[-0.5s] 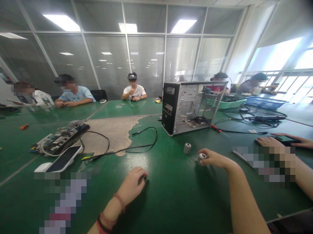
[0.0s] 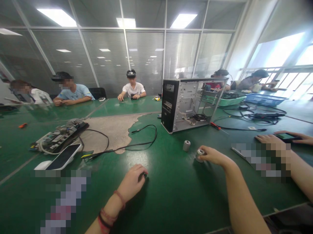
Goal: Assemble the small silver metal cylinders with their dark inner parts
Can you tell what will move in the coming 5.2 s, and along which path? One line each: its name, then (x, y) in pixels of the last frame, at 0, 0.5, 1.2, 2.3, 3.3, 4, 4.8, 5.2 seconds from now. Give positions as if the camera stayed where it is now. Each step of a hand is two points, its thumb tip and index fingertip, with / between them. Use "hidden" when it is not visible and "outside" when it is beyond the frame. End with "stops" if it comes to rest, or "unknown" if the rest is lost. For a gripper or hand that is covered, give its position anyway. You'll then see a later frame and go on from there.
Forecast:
silver metal cylinder: (200, 155) (179, 156) (152, 173) (153, 173) (154, 170) (159, 166) (152, 174) (152, 177)
left hand: (143, 176)/(149, 177) (143, 176)/(148, 177) (141, 175)/(146, 175) (142, 175)/(148, 175) (147, 181)/(153, 164) (147, 176)/(151, 165) (148, 172)/(150, 165) (150, 172)/(149, 167)
right hand: (200, 158)/(199, 155) (179, 157)/(177, 149) (153, 178)/(152, 167) (154, 172)/(153, 164) (157, 164)/(155, 164) (160, 160)/(157, 164) (154, 165)/(155, 166) (151, 168)/(153, 169)

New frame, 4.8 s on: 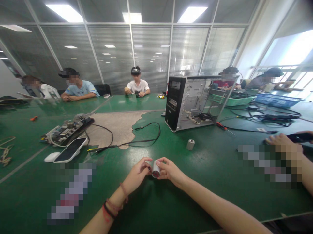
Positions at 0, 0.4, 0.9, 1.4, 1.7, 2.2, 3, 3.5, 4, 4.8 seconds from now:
left hand: (151, 168)/(153, 161) (153, 168)/(152, 163) (151, 168)/(152, 164) (150, 168)/(152, 163) (151, 170)/(152, 163) (153, 172)/(155, 164) (156, 177)/(155, 166) (153, 174)/(156, 166) (152, 172)/(153, 165) (155, 175)/(157, 169)
right hand: (158, 162)/(158, 163) (154, 164)/(156, 165) (156, 162)/(154, 165) (157, 165)/(153, 164) (156, 169)/(152, 164) (157, 169)/(152, 163) (158, 171)/(152, 164) (159, 172)/(152, 166) (159, 171)/(155, 163) (158, 175)/(154, 167)

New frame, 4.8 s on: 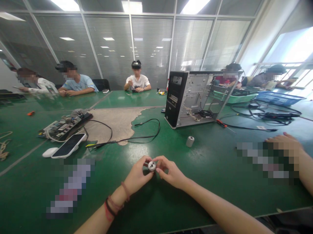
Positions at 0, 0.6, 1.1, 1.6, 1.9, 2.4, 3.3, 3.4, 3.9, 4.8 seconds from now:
silver metal cylinder: (152, 166) (151, 169) (150, 169) (150, 169) (150, 169) (150, 169) (150, 169) (150, 169) (150, 169) (179, 145)
small dark inner part: (152, 166) (153, 168) (151, 168) (151, 168) (151, 168) (151, 168) (159, 167) stops
left hand: (154, 171)/(156, 165) (153, 175)/(156, 167) (153, 174)/(156, 169) (153, 174)/(155, 169) (153, 174)/(155, 170) (153, 174)/(155, 171) (153, 175)/(156, 169) (153, 175)/(156, 169) (151, 177)/(155, 168) (148, 174)/(149, 169)
right hand: (157, 171)/(153, 163) (154, 172)/(151, 168) (153, 169)/(151, 168) (153, 169)/(151, 168) (153, 168)/(152, 168) (153, 168)/(152, 168) (160, 168)/(159, 169) (160, 169)/(159, 169) (157, 167)/(155, 161) (178, 150)/(179, 144)

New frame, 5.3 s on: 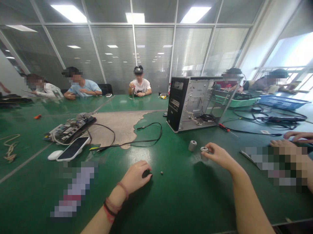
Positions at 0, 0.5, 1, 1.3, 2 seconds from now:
right hand: (203, 153)/(205, 151) (205, 158)/(204, 154) (189, 151)/(189, 147) (166, 177)/(165, 169) (164, 177)/(161, 173)

